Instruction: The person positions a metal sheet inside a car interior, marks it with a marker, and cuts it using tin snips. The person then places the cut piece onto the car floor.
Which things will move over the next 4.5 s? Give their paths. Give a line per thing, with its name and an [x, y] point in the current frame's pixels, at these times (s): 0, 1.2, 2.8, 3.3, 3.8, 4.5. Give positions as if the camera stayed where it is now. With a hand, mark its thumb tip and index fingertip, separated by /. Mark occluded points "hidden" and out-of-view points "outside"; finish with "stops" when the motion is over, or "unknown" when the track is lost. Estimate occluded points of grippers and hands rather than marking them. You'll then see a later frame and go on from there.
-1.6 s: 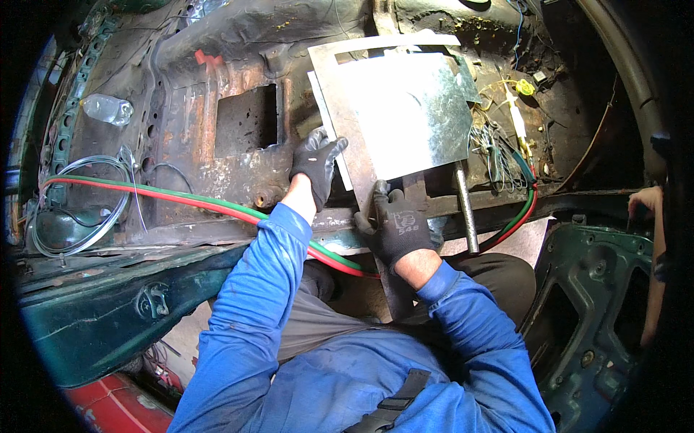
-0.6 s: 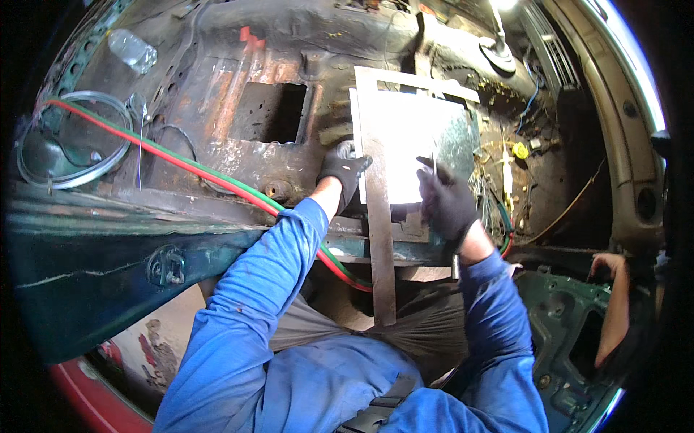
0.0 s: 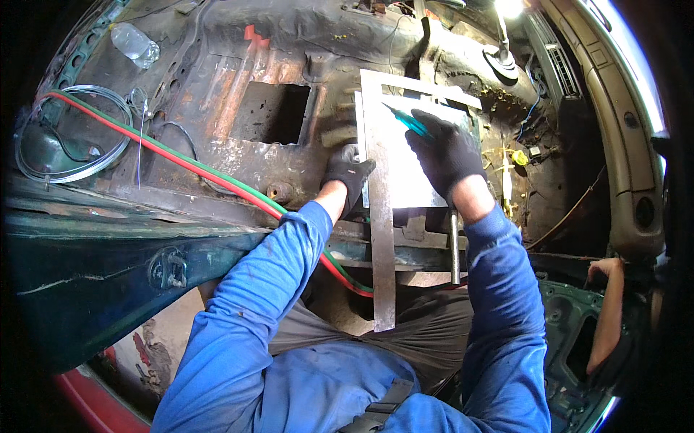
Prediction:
teal marker: [408, 120] [385, 120] [401, 177] [384, 168] [387, 172] [380, 179]
left hand: [372, 164]/[368, 153] [377, 164]/[367, 151] [370, 167]/[368, 158] [361, 148]/[358, 149] [374, 135]/[366, 142] [365, 132]/[356, 140]
right hand: [411, 136]/[413, 118] [388, 123]/[387, 115] [396, 194]/[412, 177] [377, 188]/[396, 169] [382, 188]/[399, 168] [377, 188]/[381, 180]

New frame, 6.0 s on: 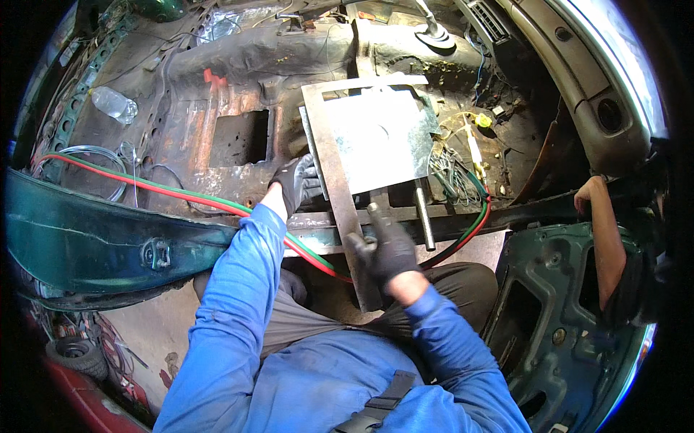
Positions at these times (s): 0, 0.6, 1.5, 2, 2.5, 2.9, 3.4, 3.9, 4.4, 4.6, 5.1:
galvanized metal sheet: [369, 141] [370, 143] [368, 142] [368, 145] [371, 143] [368, 142] [367, 144] [343, 135] [354, 157] [351, 156] [360, 139]
steel framing square: [334, 173] [373, 153] [482, 109] [473, 111] [451, 124] stops
tin snips: [471, 176] [471, 176] [471, 176] [471, 176] [472, 178] [474, 180] [455, 192] [354, 256] [349, 261] [347, 261] [341, 256]
left hand: [308, 155]/[319, 159] [313, 158]/[326, 166] [310, 165]/[322, 168] [307, 165]/[321, 171] [321, 170]/[330, 171] [331, 173]/[335, 171] [341, 177]/[344, 168] [302, 171]/[311, 156] [314, 181]/[321, 174] [311, 159]/[327, 166] [312, 140]/[324, 157]
right hand: [353, 239]/[375, 205] [392, 240]/[413, 199] [494, 177]/[504, 156] [491, 171]/[507, 161] [449, 191]/[476, 162] [470, 171]/[478, 176] [483, 225]/[463, 205] [364, 306]/[360, 267] [359, 307]/[353, 286] [357, 308]/[352, 290] [353, 310]/[352, 269]

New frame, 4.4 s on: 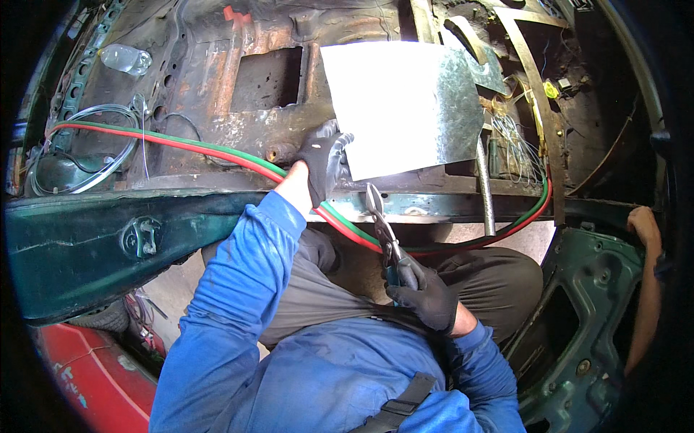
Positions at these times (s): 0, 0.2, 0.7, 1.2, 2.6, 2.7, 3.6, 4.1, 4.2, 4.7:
galvanized metal sheet: [401, 106] [398, 105] [411, 85] [375, 44] [390, 60] [390, 59] [394, 58] [398, 58] [392, 53] [384, 85]
tin snips: [387, 238] [384, 237] [378, 233] [366, 216] [365, 215] [364, 217] [363, 214] [362, 216] [365, 218] [373, 236]
left hand: [351, 132]/[359, 124] [347, 105]/[367, 115] [349, 82]/[363, 103] [312, 59]/[331, 79] [321, 60]/[337, 86] [321, 59]/[338, 87] [323, 72]/[347, 78] [341, 93]/[345, 68] [319, 73]/[340, 58] [294, 52]/[325, 54]
right hand: [390, 291]/[387, 264] [388, 292]/[385, 269] [383, 295]/[388, 243] [373, 284]/[378, 229] [369, 278]/[372, 225] [366, 277]/[368, 229] [355, 272]/[366, 222] [359, 271]/[365, 233] [370, 270]/[375, 231] [379, 286]/[383, 243]

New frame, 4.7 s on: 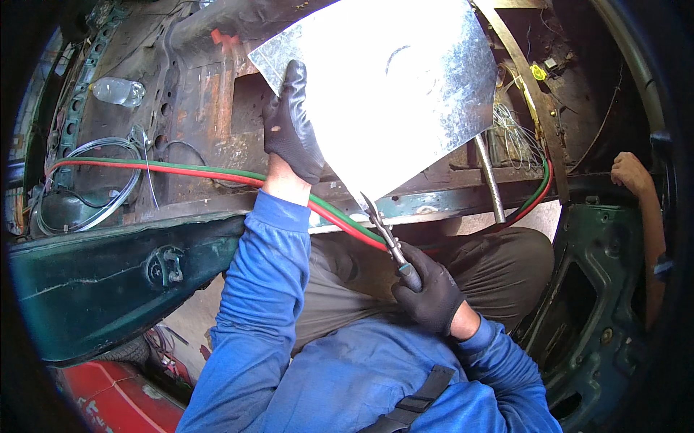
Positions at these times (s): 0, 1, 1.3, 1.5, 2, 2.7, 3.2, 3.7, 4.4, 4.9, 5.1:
galvanized metal sheet: [382, 92] [379, 95] [395, 109] [394, 107] [380, 94] [378, 95] [391, 105] stops
tin snips: [389, 239] [387, 231] [391, 236] [392, 249] [399, 260] [400, 244] [397, 235] [393, 230] [392, 228] [390, 227] [389, 222]
left hand: [292, 71]/[321, 68] [291, 67]/[321, 69] [328, 78]/[342, 99] [323, 79]/[340, 95] [277, 67]/[311, 55] [280, 69]/[322, 56] [293, 74]/[324, 64] [287, 72]/[317, 60] [285, 74]/[319, 66] [292, 74]/[322, 69] [304, 76]/[327, 74]
right hand: [401, 286]/[399, 245] [397, 284]/[389, 247] [399, 275]/[394, 232] [399, 294]/[394, 255] [407, 319]/[402, 274] [410, 304]/[407, 255] [406, 288]/[407, 239] [409, 277]/[403, 231] [405, 276]/[399, 228] [401, 268]/[399, 225] [400, 269]/[398, 239]

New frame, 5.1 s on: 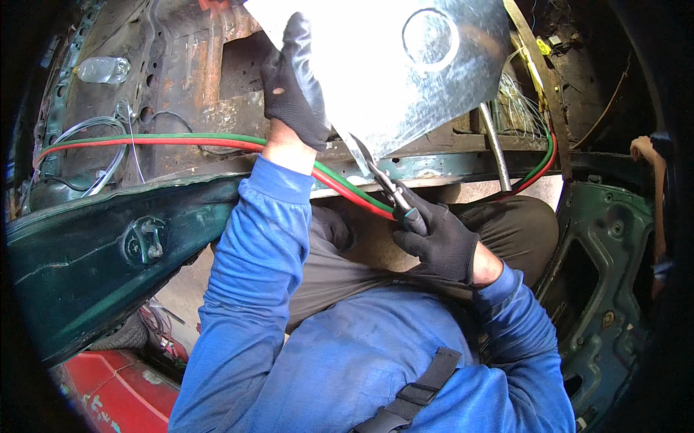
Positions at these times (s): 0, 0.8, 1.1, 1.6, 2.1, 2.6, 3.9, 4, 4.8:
tin snips: [389, 187] [390, 187] [391, 187] [387, 183] [386, 183] [384, 174] [384, 175] [384, 175] [382, 168]
left hand: [300, 26]/[324, 28] [301, 34]/[332, 46] [317, 31]/[331, 56] [305, 40]/[331, 43] [316, 50]/[328, 48] [314, 39]/[333, 48] [294, 29]/[323, 23] [292, 29]/[322, 25] [295, 24]/[320, 37]
right hand: [402, 238]/[399, 205] [399, 233]/[400, 215] [397, 234]/[393, 197] [395, 229]/[391, 198] [395, 223]/[391, 197] [392, 217]/[393, 196] [383, 217]/[391, 202] [384, 216]/[392, 200] [378, 209]/[380, 195]

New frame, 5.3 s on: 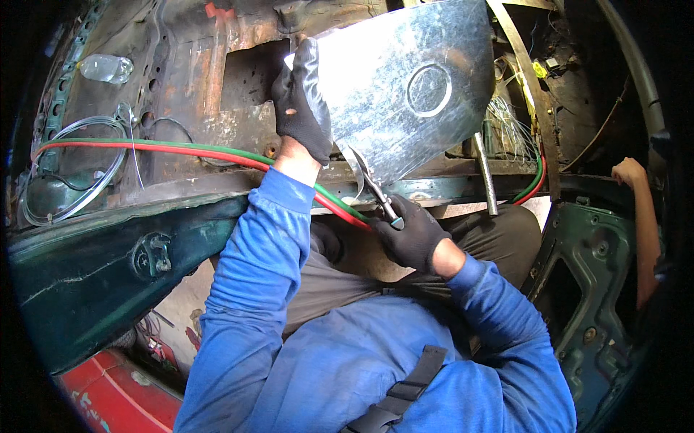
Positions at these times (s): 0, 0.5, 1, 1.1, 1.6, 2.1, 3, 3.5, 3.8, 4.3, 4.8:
galvanized metal sheet: [397, 90] [396, 93] [394, 87] [394, 88] [396, 88] [393, 91] [393, 91] [389, 90] [391, 90] [382, 86] [373, 85]
tin snips: [376, 189] [375, 184] [374, 178] [371, 179] [370, 181] [366, 179] [362, 177] [361, 170] [361, 173] [362, 172] [357, 178]
left hand: [303, 49]/[325, 63] [300, 47]/[326, 64] [298, 46]/[325, 63] [300, 48]/[324, 63] [286, 50]/[323, 56] [287, 53]/[325, 58] [279, 53]/[309, 38] [307, 66]/[309, 42] [278, 65]/[306, 53] [269, 65]/[304, 53] [246, 75]/[294, 56]
right hand: [374, 220]/[380, 207] [372, 215]/[379, 204] [367, 210]/[380, 205] [364, 210]/[377, 205] [368, 211]/[378, 197] [366, 207]/[377, 199] [366, 204]/[380, 200] [358, 204]/[375, 203] [368, 202]/[377, 195] [365, 201]/[377, 195] [365, 207]/[376, 197]

